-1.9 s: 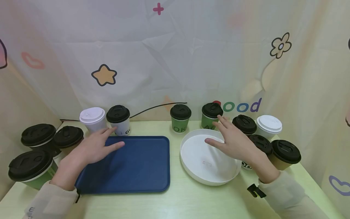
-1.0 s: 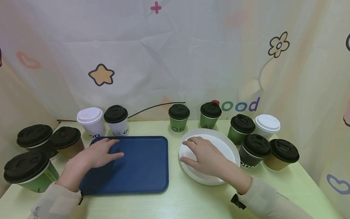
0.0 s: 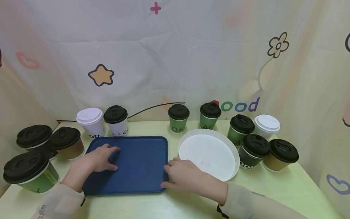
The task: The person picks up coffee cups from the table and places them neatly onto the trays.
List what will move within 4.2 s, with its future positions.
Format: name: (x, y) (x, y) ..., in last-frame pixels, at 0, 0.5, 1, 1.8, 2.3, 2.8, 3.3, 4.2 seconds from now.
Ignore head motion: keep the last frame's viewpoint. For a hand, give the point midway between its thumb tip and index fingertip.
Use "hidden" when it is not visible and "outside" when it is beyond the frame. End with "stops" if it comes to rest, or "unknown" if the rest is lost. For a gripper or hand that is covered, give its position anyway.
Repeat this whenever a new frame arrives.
left hand: (123, 156) (123, 157) (123, 157) (126, 161) (126, 162) (124, 161) (115, 164) (91, 175)
right hand: (168, 176) (168, 179) (168, 180) (172, 183) stops

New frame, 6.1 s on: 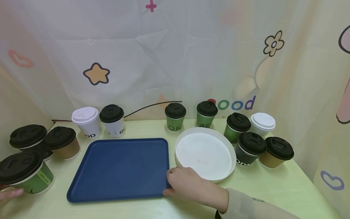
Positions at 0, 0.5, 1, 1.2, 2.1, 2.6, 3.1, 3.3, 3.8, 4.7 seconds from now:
green cup with black lid: (26, 173) (30, 172) (34, 171) (42, 168) (91, 154) (112, 144) (129, 142) (135, 142) (147, 140) (152, 137)

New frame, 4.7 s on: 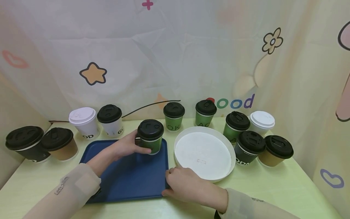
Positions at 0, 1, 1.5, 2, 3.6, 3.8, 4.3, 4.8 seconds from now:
brown cup with black lid: (60, 144) (60, 144) (60, 144) (60, 144) hidden (65, 143) (68, 140) (81, 136)
left hand: (152, 137) (119, 144) (94, 149) (75, 156) unknown

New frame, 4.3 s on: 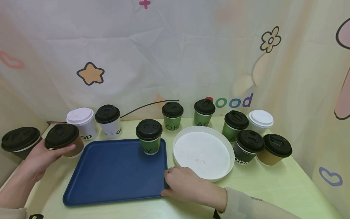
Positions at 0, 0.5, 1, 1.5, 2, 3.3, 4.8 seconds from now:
brown cup with black lid: (65, 141) (78, 137) (103, 144) (117, 143) (121, 141) stops
left hand: (80, 136) (91, 136) (110, 140) (124, 139) (128, 138) (90, 149) (37, 153)

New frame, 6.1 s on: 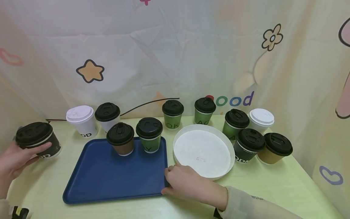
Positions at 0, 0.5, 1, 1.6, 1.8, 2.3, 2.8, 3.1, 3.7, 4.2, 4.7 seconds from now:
black cup with black lid: hidden (46, 140) (63, 139) (88, 144) (91, 141) stops
white cup with white lid: (83, 121) (83, 121) (83, 121) (83, 121) (83, 121) (83, 121) (83, 121) (83, 121) (83, 121) (81, 114) (77, 116)

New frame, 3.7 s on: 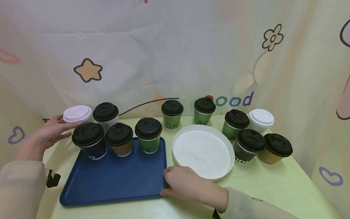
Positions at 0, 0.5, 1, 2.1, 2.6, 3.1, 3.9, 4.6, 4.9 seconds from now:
white cup with white lid: (78, 116) (78, 115) (74, 117) (47, 148) (55, 159) (68, 166) (80, 169) stops
left hand: (80, 117) (83, 114) (80, 116) (55, 139) (59, 150) (72, 156) (83, 162) (72, 152) (69, 137)

